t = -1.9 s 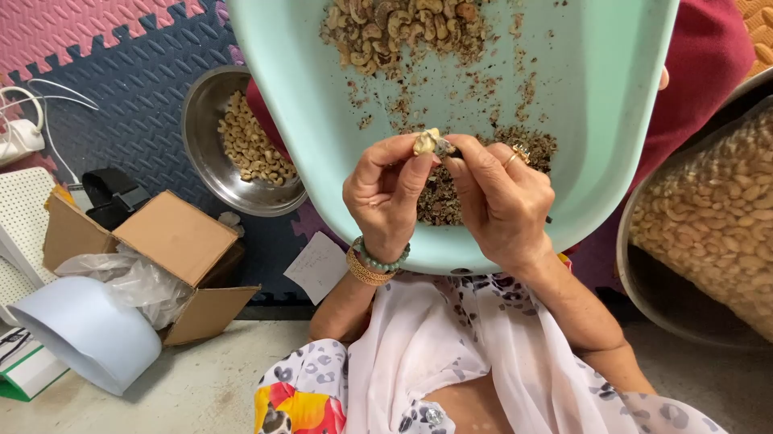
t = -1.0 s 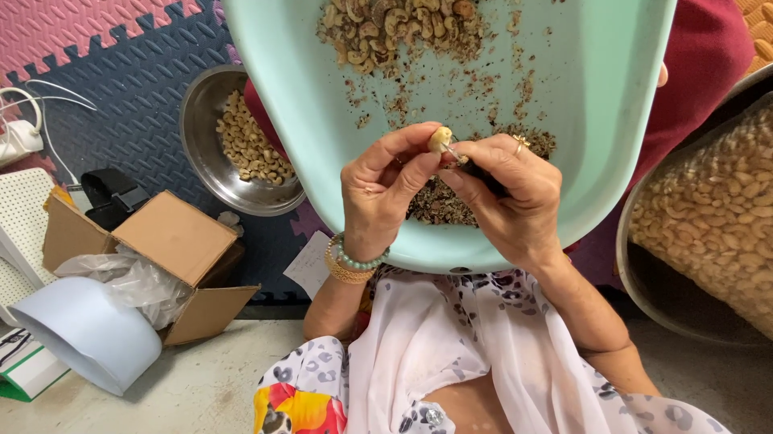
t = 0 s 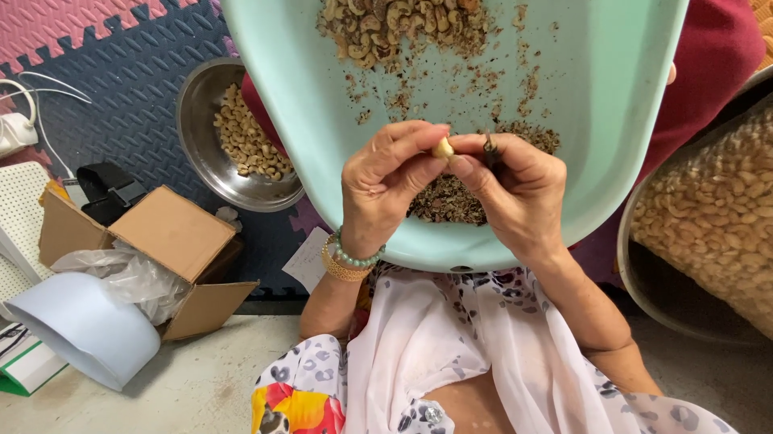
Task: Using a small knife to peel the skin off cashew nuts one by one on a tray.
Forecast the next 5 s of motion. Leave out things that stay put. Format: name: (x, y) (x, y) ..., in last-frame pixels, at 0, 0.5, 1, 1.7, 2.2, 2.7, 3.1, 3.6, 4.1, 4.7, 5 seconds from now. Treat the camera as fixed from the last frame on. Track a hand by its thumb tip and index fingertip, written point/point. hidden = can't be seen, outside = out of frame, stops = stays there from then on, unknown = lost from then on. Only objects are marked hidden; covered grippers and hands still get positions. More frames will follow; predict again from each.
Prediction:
small black-handled knife: (490, 149) (489, 152) (500, 146) (488, 138) (479, 146) (452, 157) (463, 139) (456, 161) (469, 146) (456, 164) (453, 162)
cashew nut: (443, 148) (436, 137) (436, 145) (434, 150) (433, 140) (422, 136) (438, 155) (424, 140) (430, 151) (426, 145) (425, 147)
left hand: (436, 161)/(438, 132) (424, 151)/(433, 116) (413, 139)/(430, 124) (431, 152)/(436, 131) (432, 155)/(424, 121) (426, 157)/(412, 122) (438, 175)/(431, 147) (425, 160)/(412, 132) (431, 170)/(422, 141) (426, 166)/(414, 140) (423, 167)/(413, 144)
right hand: (454, 156)/(453, 145) (454, 154)/(451, 141) (464, 153)/(458, 140) (451, 150)/(450, 157) (444, 155)/(445, 151) (461, 163)/(446, 141) (470, 147)/(457, 126) (463, 168)/(451, 147) (478, 154)/(464, 135) (463, 169)/(453, 151) (459, 167)/(449, 148)

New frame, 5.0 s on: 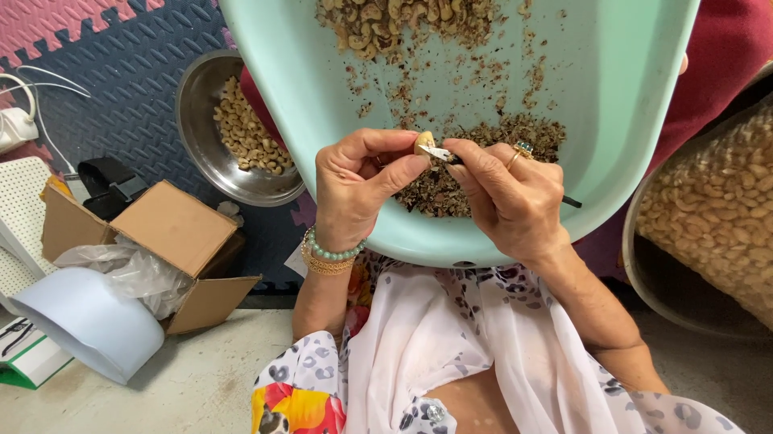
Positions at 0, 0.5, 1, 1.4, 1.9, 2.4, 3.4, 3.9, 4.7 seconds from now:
small black-handled knife: (453, 158) (458, 161) (462, 143) (454, 164) (466, 142) (444, 162) (499, 121) stops
cashew nut: (424, 142) (428, 141) (433, 158) (426, 146) (424, 153) (422, 157) hidden hidden hidden
left hand: (422, 163)/(412, 139) (425, 159)/(418, 132) (429, 176)/(426, 149) (416, 159)/(415, 131) (421, 174)/(413, 137) (427, 176)/(415, 148) outside outside outside
right hand: (460, 163)/(449, 144) (465, 168)/(451, 149) (469, 152)/(457, 136) (458, 172)/(447, 155) (473, 151)/(460, 135) (447, 169)/(429, 166) (499, 132)/(481, 118) stops

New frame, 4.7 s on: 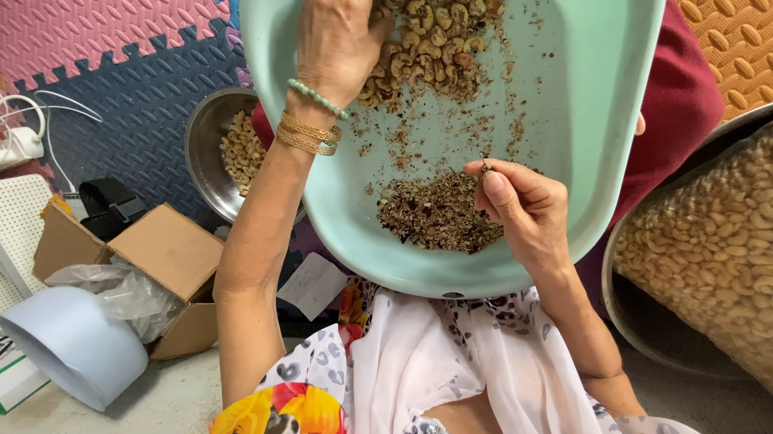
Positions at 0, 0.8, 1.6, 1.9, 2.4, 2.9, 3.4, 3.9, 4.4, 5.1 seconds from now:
small black-handled knife: (486, 169) (485, 168) (504, 140) (508, 134) (472, 169) (462, 172) (470, 155) (451, 179) (466, 171) (458, 187)
cashew nut: hidden hidden (468, 159) (468, 154) (440, 145) (441, 150) (432, 166) (428, 153) (431, 169) (432, 165)
right hand: (486, 178)/(470, 168) (486, 178)/(470, 165) (481, 159)/(484, 148) (489, 152)/(480, 131) (475, 178)/(471, 157) (471, 180)/(459, 162) (478, 166)/(464, 149) (458, 186)/(448, 168) (476, 179)/(461, 161) (467, 191)/(457, 174)

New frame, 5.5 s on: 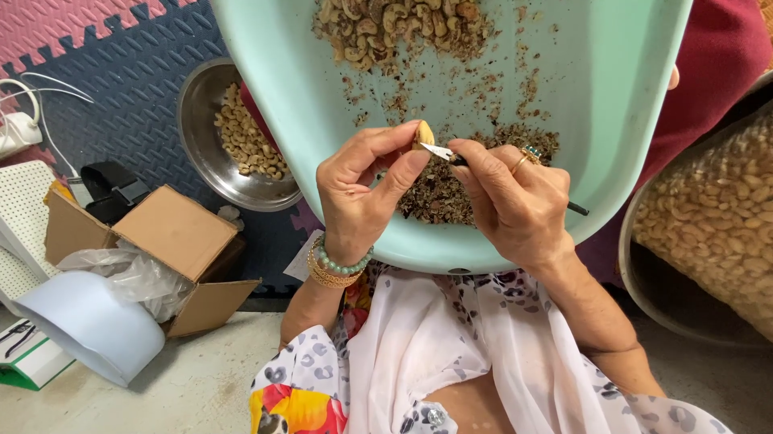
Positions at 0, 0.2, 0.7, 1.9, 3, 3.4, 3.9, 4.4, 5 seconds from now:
small black-handled knife: (455, 158) (463, 137) (450, 160) (462, 147) (463, 143) (450, 154) (449, 153) (463, 147) (479, 139)
cashew nut: (424, 134) (432, 148) (421, 132) (428, 149) (427, 140) (420, 138) (421, 145) (432, 145) (444, 141)
left hand: (426, 156)/(418, 128) (427, 164)/(425, 136) (409, 149)/(420, 119) (417, 165)/(422, 135) (411, 148)/(420, 127) (405, 144)/(414, 127) (407, 151)/(414, 133) (420, 153)/(426, 128) (427, 152)/(435, 121)
right hand: (465, 164)/(454, 143) (472, 143)/(457, 127) (458, 167)/(445, 146) (449, 153)/(447, 132) (467, 151)/(452, 132) (457, 164)/(447, 142) (456, 159)/(444, 139) (452, 155)/(450, 134) (458, 153)/(456, 131)

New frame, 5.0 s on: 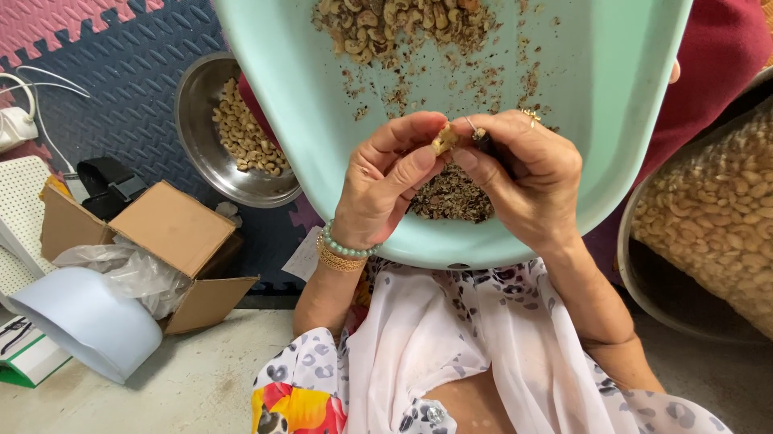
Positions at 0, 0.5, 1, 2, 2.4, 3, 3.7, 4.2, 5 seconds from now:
small black-handled knife: (479, 136) (480, 134) (458, 151) (453, 155) (464, 151) (471, 166) (462, 165) (459, 167) (450, 178)
cashew nut: (444, 139) (442, 143) (424, 136) (424, 144) (436, 154) (436, 166) (434, 160) (432, 158) (424, 158)
left hand: (427, 149)/(436, 118) (435, 157)/(438, 125) (407, 136)/(416, 121) (406, 144)/(419, 130) (421, 156)/(426, 136) (434, 191)/(432, 145) (416, 170)/(418, 138) (429, 182)/(429, 136) (419, 179)/(425, 139)
right hand: (459, 151)/(456, 128) (457, 146)/(455, 133) (467, 162)/(456, 140) (465, 162)/(451, 142) (472, 157)/(457, 139) (472, 174)/(460, 154) (463, 172)/(451, 155) (466, 172)/(450, 155) (461, 181)/(446, 162)

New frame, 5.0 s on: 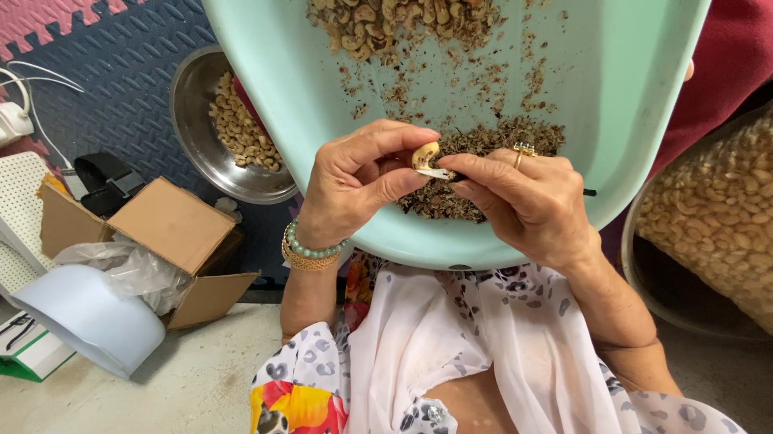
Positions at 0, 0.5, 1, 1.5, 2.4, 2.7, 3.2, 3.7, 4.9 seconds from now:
small black-handled knife: (453, 176) (452, 174) (453, 159) (447, 156) (482, 136) (478, 137) (452, 157) (452, 162) (464, 146)
cashew nut: (425, 156) (422, 155) (413, 142) (419, 139) (440, 147) (439, 151) (424, 138) stops
left hand: (421, 178)/(426, 136) (418, 178)/(423, 139) (419, 164)/(416, 125) (426, 165)/(417, 126) (419, 157)/(420, 138) (419, 161)/(424, 137) (414, 154)/(416, 117) (409, 147)/(412, 118) (414, 152)/(416, 118)
right hand: (464, 179)/(449, 160) (465, 174)/(447, 159) (464, 165)/(448, 140) (458, 161)/(444, 139) (458, 152)/(450, 137) (459, 149)/(449, 129) (464, 169)/(449, 143) (461, 169)/(446, 146) (474, 154)/(456, 134)

